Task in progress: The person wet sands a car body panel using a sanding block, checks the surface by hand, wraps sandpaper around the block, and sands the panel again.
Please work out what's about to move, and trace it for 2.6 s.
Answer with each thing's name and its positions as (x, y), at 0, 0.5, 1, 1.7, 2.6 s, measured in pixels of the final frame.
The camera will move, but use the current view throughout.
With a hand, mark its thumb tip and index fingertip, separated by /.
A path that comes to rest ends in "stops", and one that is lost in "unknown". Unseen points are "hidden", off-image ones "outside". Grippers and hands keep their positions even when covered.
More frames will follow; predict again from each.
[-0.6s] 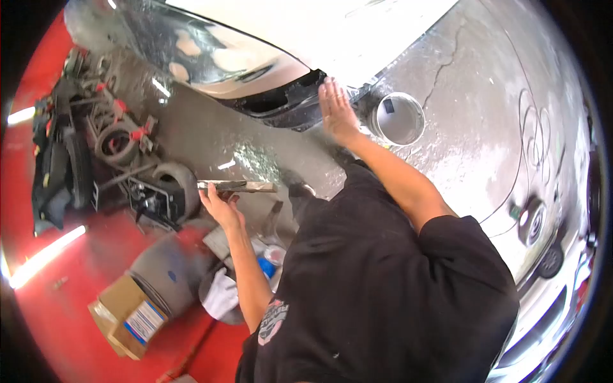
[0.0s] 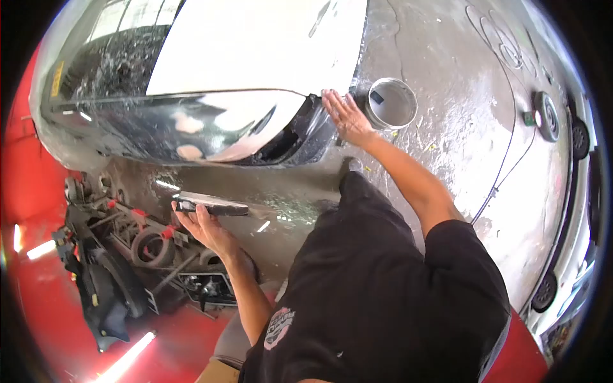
sanding block with sandpaper: (212, 204) (204, 157) (216, 160) (293, 237) (243, 212)
left hand: (197, 208)/(179, 200) (179, 153)/(158, 130) (204, 146)/(199, 99) (297, 240)/(304, 211) (251, 209)/(261, 190)
right hand: (338, 123)/(324, 98) (346, 86)/(338, 60) (308, 163)/(308, 136) (286, 253)/(300, 247) (246, 215)/(251, 205)

